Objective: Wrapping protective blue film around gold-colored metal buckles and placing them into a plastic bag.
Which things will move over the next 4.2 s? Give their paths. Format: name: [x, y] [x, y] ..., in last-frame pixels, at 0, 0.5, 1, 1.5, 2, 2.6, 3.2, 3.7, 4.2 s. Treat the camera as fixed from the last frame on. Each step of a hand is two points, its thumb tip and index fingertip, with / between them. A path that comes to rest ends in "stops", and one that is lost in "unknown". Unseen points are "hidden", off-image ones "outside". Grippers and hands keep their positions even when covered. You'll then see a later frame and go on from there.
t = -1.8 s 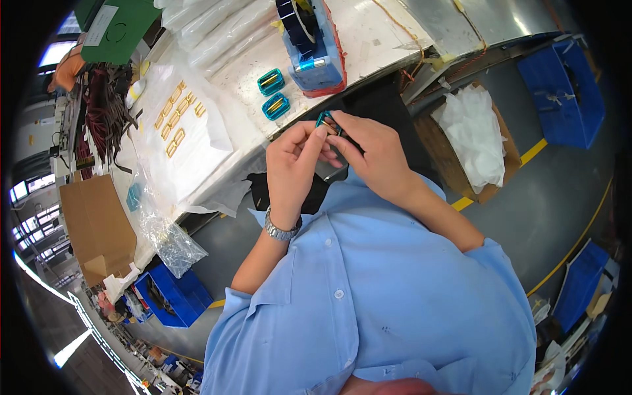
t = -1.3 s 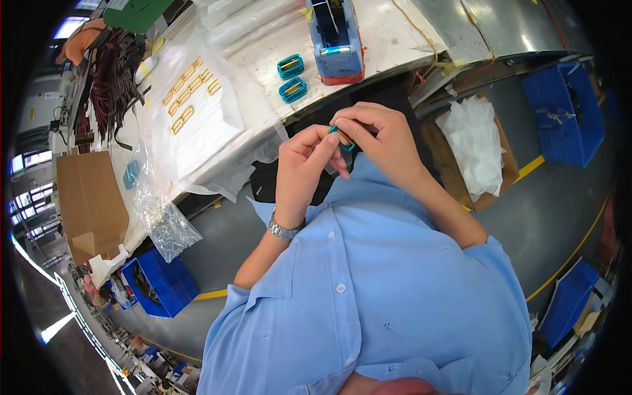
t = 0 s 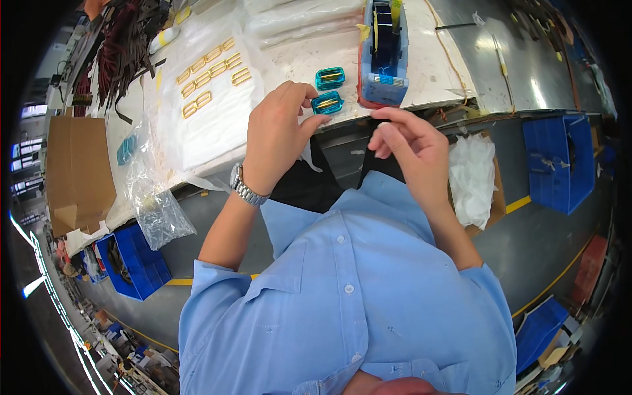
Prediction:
gold metal buckle: [241, 76] [241, 76] [241, 76] [241, 76] [290, 96] [363, 133] [373, 123] stops
blue protective film strip: [385, 79] [388, 76] [395, 84] [393, 107] [385, 110] [383, 106] [386, 98] [385, 94] [383, 93]
left hand: [326, 121]/[316, 100] [322, 115]/[312, 98] [321, 126]/[321, 121] [204, 91]/[204, 87] [237, 79]/[236, 74] [350, 129]/[357, 127] [370, 120]/[372, 120] [375, 117]/[375, 122] [371, 116]/[377, 118]
right hand: [381, 130]/[372, 114] [405, 76]/[399, 74] [395, 102]/[393, 107] [392, 136]/[387, 141] [384, 136]/[377, 135] [384, 138]/[374, 127] [383, 141]/[372, 127] [382, 134]/[374, 123] [384, 139]/[372, 131]

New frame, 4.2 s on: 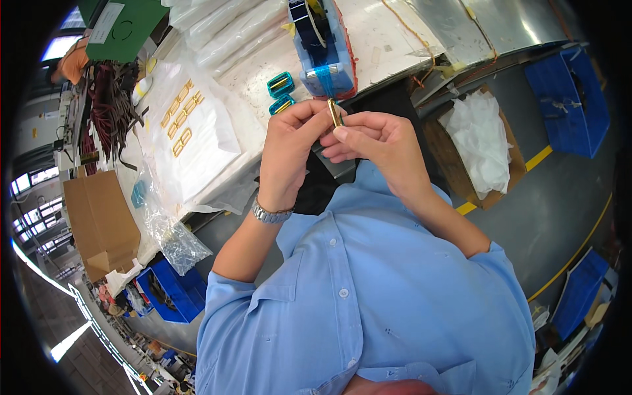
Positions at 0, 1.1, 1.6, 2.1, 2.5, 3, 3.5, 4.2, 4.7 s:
gold metal buckle: [335, 115] [326, 102] [329, 100] [336, 108] [338, 113] [332, 106] [328, 96] [326, 93] [337, 142]
blue protective film strip: [326, 85] [326, 78] [330, 76] [331, 83] [332, 88] [327, 81] [322, 79] [321, 76] [321, 69]
left hand: [327, 110]/[337, 109] [319, 103]/[332, 109] [322, 101]/[334, 109] [333, 125]/[330, 116] [336, 124]/[336, 124] [325, 96]/[324, 116] [307, 104]/[305, 94] [321, 111]/[321, 85] [336, 158]/[323, 129]
right hand: [341, 131]/[331, 125] [325, 123]/[324, 92] [329, 119]/[327, 86] [336, 123]/[333, 99] [345, 128]/[335, 126] [335, 126]/[332, 89] [324, 110]/[326, 88] [327, 104]/[326, 92] [353, 123]/[340, 126]

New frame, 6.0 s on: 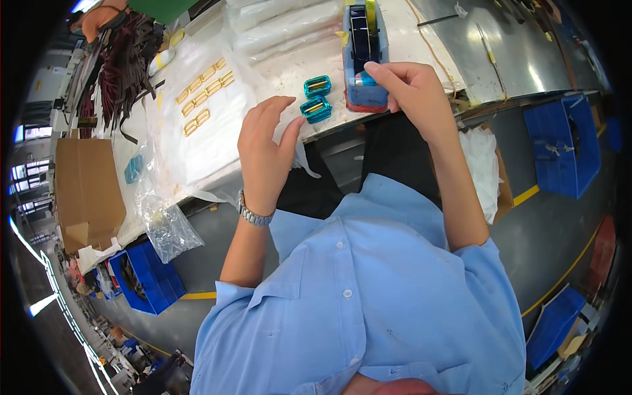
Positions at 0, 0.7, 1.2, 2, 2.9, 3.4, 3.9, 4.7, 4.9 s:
gold metal buckle: [191, 127] [191, 123] [192, 121] [355, 169] [363, 168] [366, 166] [372, 165] [375, 161] [370, 157]
blue protective film strip: [366, 78] [380, 125] [370, 131] [370, 136] [367, 129] [366, 120] [370, 123] [372, 120] [368, 118]
left hand: [300, 120]/[292, 103] [194, 117]/[193, 113] [187, 129]/[185, 126] [342, 168]/[346, 167] [363, 166]/[360, 166] [367, 163]/[365, 164] [365, 161]/[371, 159] [372, 157]/[375, 164] [371, 154]/[371, 163]
right hand: [374, 69]/[370, 78] [381, 164]/[378, 170] [373, 173]/[371, 177] [375, 183]/[371, 180] [376, 186]/[364, 169] [368, 184]/[362, 173] [376, 182]/[368, 168] [376, 188]/[372, 182] [374, 179]/[380, 158]

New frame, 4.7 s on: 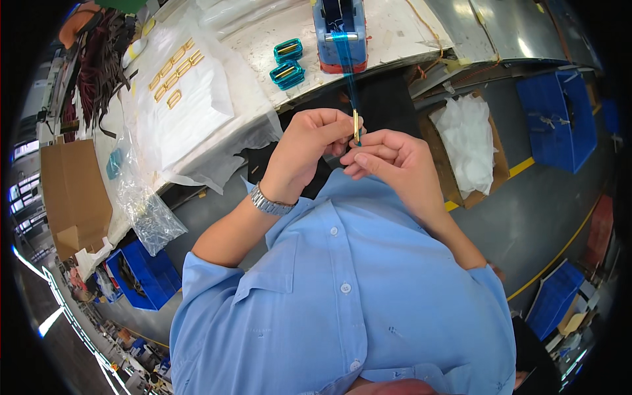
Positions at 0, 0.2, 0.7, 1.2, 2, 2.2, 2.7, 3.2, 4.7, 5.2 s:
gold metal buckle: [357, 126] [351, 123] [351, 111] [351, 103] [340, 89] [337, 83] [336, 75] [338, 65] [321, 122] [286, 74]
blue protective film strip: [350, 82] [346, 80] [346, 73] [346, 66] [339, 55] [338, 52] [337, 46] [338, 46] [341, 39] [341, 39]
left hand: [353, 122]/[357, 130] [352, 119]/[353, 129] [348, 109]/[351, 117] [342, 120]/[345, 110] [342, 76]/[335, 96] [336, 69]/[326, 90] [331, 55]/[324, 75] [334, 84]/[335, 73] [312, 133]/[314, 104] [282, 81]/[270, 67]
right hand: [359, 154]/[355, 149] [358, 146]/[362, 124] [349, 128]/[349, 93] [351, 115]/[345, 97] [347, 110]/[342, 81] [340, 99]/[338, 61] [335, 87]/[334, 60] [337, 73]/[339, 65] [329, 110]/[327, 121] [369, 25]/[361, 31]

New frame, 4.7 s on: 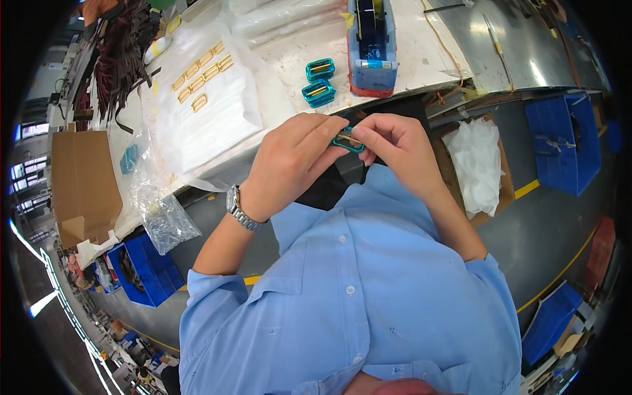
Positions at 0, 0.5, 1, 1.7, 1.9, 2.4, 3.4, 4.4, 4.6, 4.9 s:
gold metal buckle: [348, 141] [315, 89] stops
gold metal buckle: [199, 102] [199, 102] [199, 102] [199, 102] [202, 96] [218, 81] [376, 128] [379, 128] [374, 128] [371, 122]
blue protective film strip: [374, 64] [374, 64] [381, 72] [384, 103] [387, 101] [379, 102] [372, 88] [373, 91] [368, 90] [368, 84]
left hand: [338, 151]/[344, 125] [311, 97]/[301, 82] [326, 102]/[325, 92] [192, 104]/[191, 102] [201, 101]/[200, 99] [202, 90]/[212, 83] [367, 120]/[372, 121] [375, 124]/[381, 125] [369, 122]/[374, 127] [366, 117]/[373, 127]
right hand: [357, 131]/[353, 141] [401, 52]/[392, 56] [384, 74]/[382, 79] [384, 133]/[382, 137] [391, 135]/[387, 141] [385, 138]/[380, 130] [379, 146]/[370, 131] [385, 142]/[373, 136] [381, 153]/[371, 147] [381, 149]/[383, 109]

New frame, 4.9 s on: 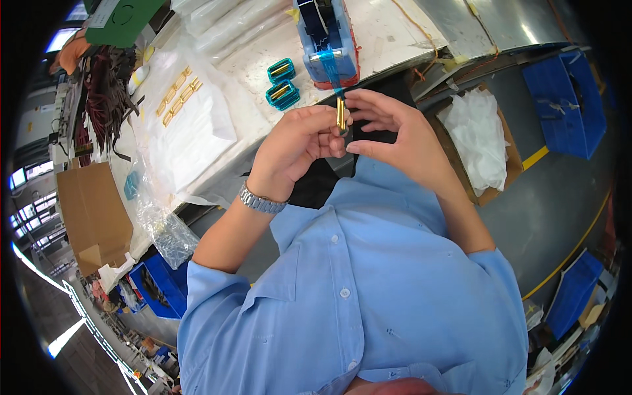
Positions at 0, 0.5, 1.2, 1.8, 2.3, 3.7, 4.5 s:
gold metal buckle: [342, 116] [337, 104] [336, 107] [333, 99] [332, 79] [330, 109] [330, 99]
blue protective film strip: [333, 76] [332, 72] [333, 72] [330, 69] [330, 60] [326, 73] [323, 67]
left hand: [336, 111]/[346, 120] [333, 103]/[343, 110] [331, 102]/[340, 107] [329, 121]/[331, 116] [330, 89]/[333, 98] [323, 108]/[328, 122] [326, 90]/[320, 111]
right hand: [355, 141]/[353, 99] [335, 127]/[335, 90] [334, 123]/[335, 83] [330, 110]/[328, 91] [342, 97]/[331, 88] [333, 129]/[327, 115] [329, 119]/[330, 77]

